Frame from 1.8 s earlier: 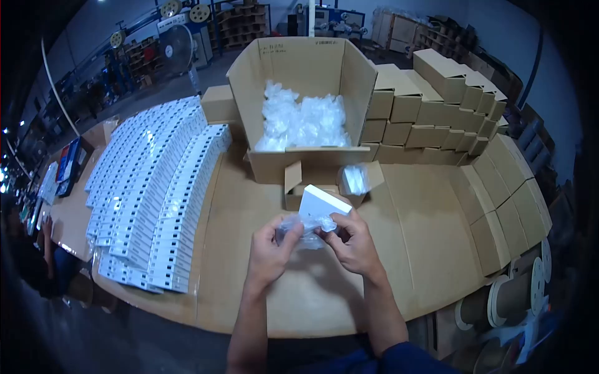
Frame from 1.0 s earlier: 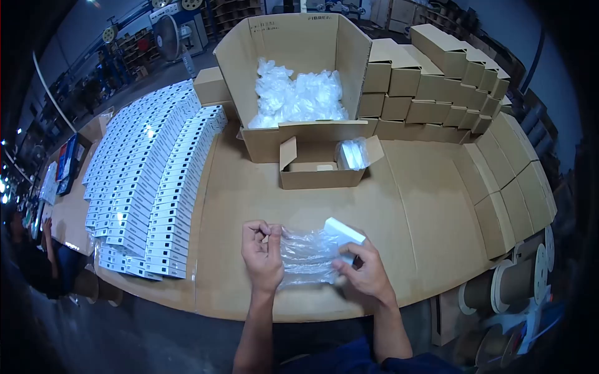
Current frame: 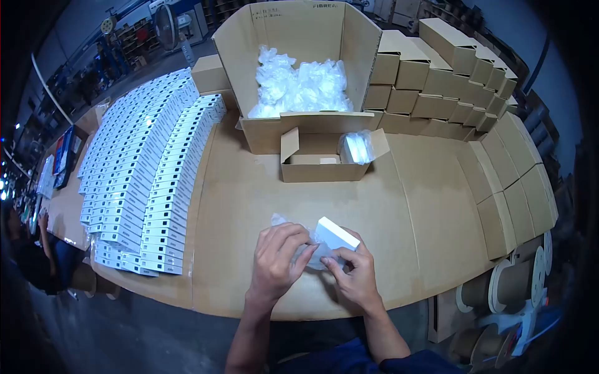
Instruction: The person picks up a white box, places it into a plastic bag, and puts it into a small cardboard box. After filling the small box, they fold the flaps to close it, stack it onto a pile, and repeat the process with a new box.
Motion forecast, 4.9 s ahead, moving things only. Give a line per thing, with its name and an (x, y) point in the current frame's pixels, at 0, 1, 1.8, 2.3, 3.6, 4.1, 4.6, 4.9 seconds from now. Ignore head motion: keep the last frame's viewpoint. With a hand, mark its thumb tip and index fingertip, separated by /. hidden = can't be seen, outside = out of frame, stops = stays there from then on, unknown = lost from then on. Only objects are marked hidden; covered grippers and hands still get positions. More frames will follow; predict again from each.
white square box: (335, 238) (353, 234) (335, 216) (309, 229) (308, 245) (311, 249) stops
clear plastic bag: (304, 245) (308, 240) (322, 256) (318, 256) (309, 245) stops
left hand: (311, 246)/(308, 239) (307, 262)/(276, 216) (327, 268)/(314, 244) (324, 268)/(309, 242) (268, 237)/(285, 217) (292, 241)/(304, 240) (276, 234)/(288, 236) (282, 236)/(284, 221)
right hand: (322, 261)/(326, 254) (338, 255)/(341, 250) (357, 220)/(353, 216) (334, 224)/(321, 231) (324, 251)/(328, 227) (324, 248)/(319, 245) (320, 258)/(314, 245) (322, 255)/(319, 237)

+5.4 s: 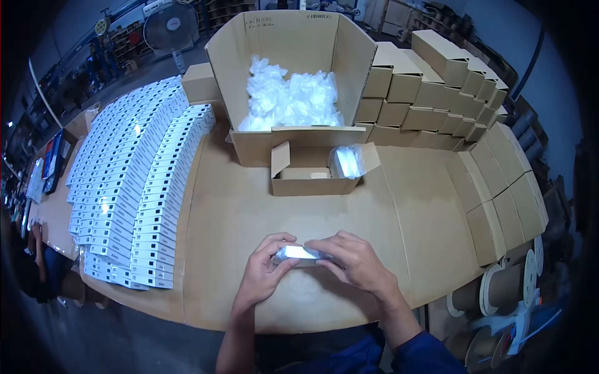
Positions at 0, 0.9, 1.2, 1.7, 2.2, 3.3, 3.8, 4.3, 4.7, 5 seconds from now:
white square box: (301, 253) (333, 155) (334, 158) (332, 162) stops
clear plastic bag: (299, 253) (333, 154) (334, 156) (332, 162) stops
white square box: (152, 282) (152, 282) (152, 282) (152, 282) (151, 278) (227, 222) (340, 68) (356, 82) (324, 175) (311, 218)
clear plastic bag: hidden hidden hidden hidden hidden hidden hidden (278, 80) (282, 198) (286, 253)
left hand: (297, 259)/(297, 249) (277, 213)/(274, 178) (276, 214)/(273, 178) (219, 278)/(203, 256) (162, 303)/(143, 284) (231, 254)/(224, 244) (293, 101)/(286, 93) (268, 73)/(265, 74) (254, 212)/(250, 208) (282, 247)/(255, 225)
right hand: (321, 262)/(310, 245) (340, 166)/(345, 160) (335, 169)/(340, 170) (277, 225)/(280, 189) (176, 285)/(150, 273) (239, 235)/(227, 200) (336, 75)/(327, 72) (338, 97)/(346, 78) (305, 197)/(307, 199) (304, 256)/(311, 243)

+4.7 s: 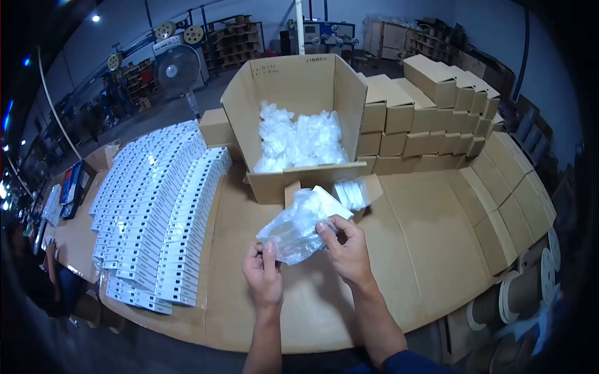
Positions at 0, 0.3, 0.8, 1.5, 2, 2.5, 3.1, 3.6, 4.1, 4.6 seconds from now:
white square box: (329, 208) (320, 245) (332, 257) (333, 268) (336, 278) (345, 270) (362, 248) (327, 268) (306, 275) (311, 281)
clear plastic bag: (294, 229) (299, 275) (310, 290) (308, 286) (313, 296) (309, 278) (319, 292) (322, 292) (305, 299) (305, 295)
left hand: (271, 241)/(267, 239) (295, 270)/(271, 252) (284, 280)/(293, 277) (316, 292)/(315, 283) (297, 278)/(293, 279) (298, 288)/(276, 263) (321, 303)/(311, 288) (322, 303)/(310, 283) (290, 290)/(297, 281) (282, 286)/(293, 275)
right hand: (313, 227)/(316, 229) (314, 277)/(320, 266) (330, 278)/(331, 271) (322, 290)/(326, 286) (329, 298)/(331, 294) (335, 288)/(337, 290) (376, 255)/(388, 238) (346, 273)/(336, 270) (329, 271)/(323, 246) (332, 276)/(330, 274)

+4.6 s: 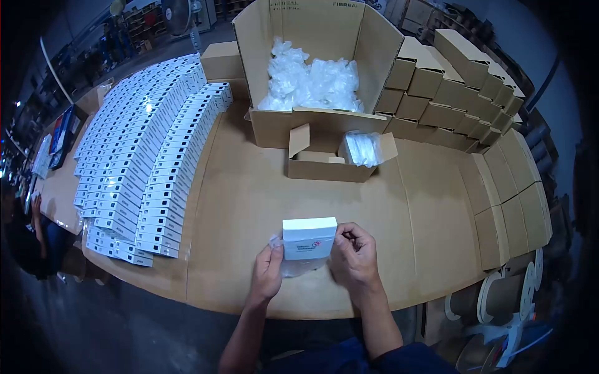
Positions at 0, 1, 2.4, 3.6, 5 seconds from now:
white square box: (309, 239) (308, 249) (308, 237) (340, 146) (343, 147)
clear plastic bag: (301, 255) (306, 248) (304, 238) (339, 144) (343, 147)
left hand: (276, 243)/(290, 231) (291, 242)/(300, 240) (302, 247)/(304, 228) (287, 196)/(290, 159) (112, 272)/(101, 260)
right hand: (335, 238)/(333, 235) (324, 245)/(320, 242) (333, 244)/(332, 236) (346, 154)/(350, 154) (133, 236)/(96, 208)

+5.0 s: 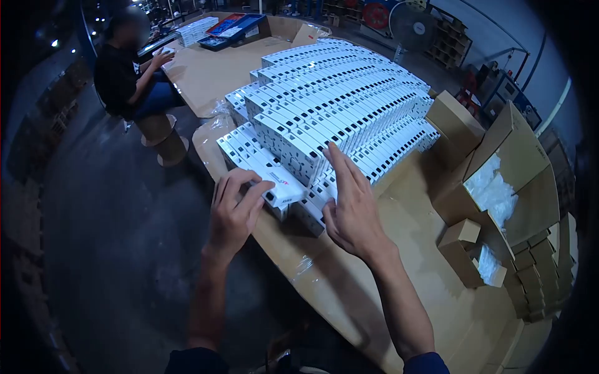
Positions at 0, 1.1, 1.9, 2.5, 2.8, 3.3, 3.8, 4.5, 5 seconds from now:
white square box: (278, 185) (526, 216) (528, 176) (537, 188) (532, 229) (467, 305) (452, 311) (450, 317) (453, 322)
clear plastic bag: hidden hidden (514, 177) (518, 181) (516, 213) (447, 305) (429, 312) (438, 322) (440, 310)
left hand: (260, 202)/(269, 186) (485, 197)/(482, 189) (515, 178)/(514, 167) (502, 172)/(501, 146) (515, 206)/(512, 207) (444, 283)/(435, 296) (424, 284)/(423, 284) (436, 319)/(443, 316) (441, 320)/(443, 268)
right hand: (338, 202)/(335, 146) (528, 222)/(526, 216) (518, 185)/(520, 179) (535, 186)/(529, 189) (524, 230)/(516, 233) (455, 316)/(450, 312) (436, 321)/(436, 318) (435, 325)/(439, 323) (436, 329)/(441, 328)

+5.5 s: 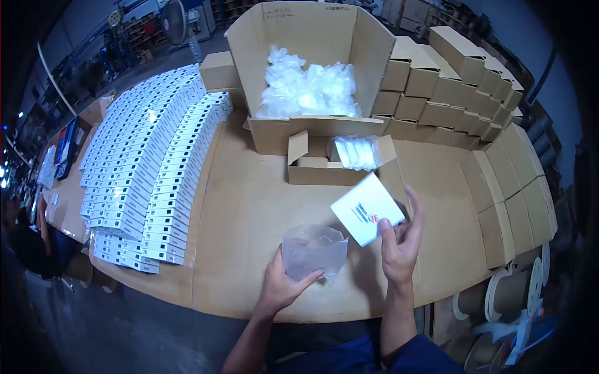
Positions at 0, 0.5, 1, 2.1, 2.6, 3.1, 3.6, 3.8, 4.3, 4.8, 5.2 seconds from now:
white square box: (368, 209) (330, 224) (314, 240) (312, 246) (310, 244) (316, 248) (332, 219) (371, 169) (344, 142) (335, 151) (335, 154)
clear plastic bag: (314, 252) (315, 257) (313, 259) (307, 244) (309, 242) (310, 247) (326, 220) (368, 168) (342, 139) (335, 149) (335, 152)
left hand: (321, 273)/(303, 245) (321, 271)/(302, 239) (291, 254)/(300, 242) (297, 248)/(301, 234) (284, 236)/(299, 239) (294, 247)/(292, 224) (310, 236)/(303, 206) (319, 199)/(311, 169) (315, 195)/(328, 169) (308, 201)/(328, 175) (309, 199)/(325, 170)
right hand: (378, 222)/(390, 199) (345, 216)/(359, 206) (324, 221)/(331, 217) (319, 254)/(320, 234) (323, 255)/(318, 241) (322, 257)/(320, 241) (351, 229)/(350, 219) (385, 182)/(391, 176) (356, 156)/(363, 154) (336, 160)/(342, 156) (337, 162)/(341, 161)

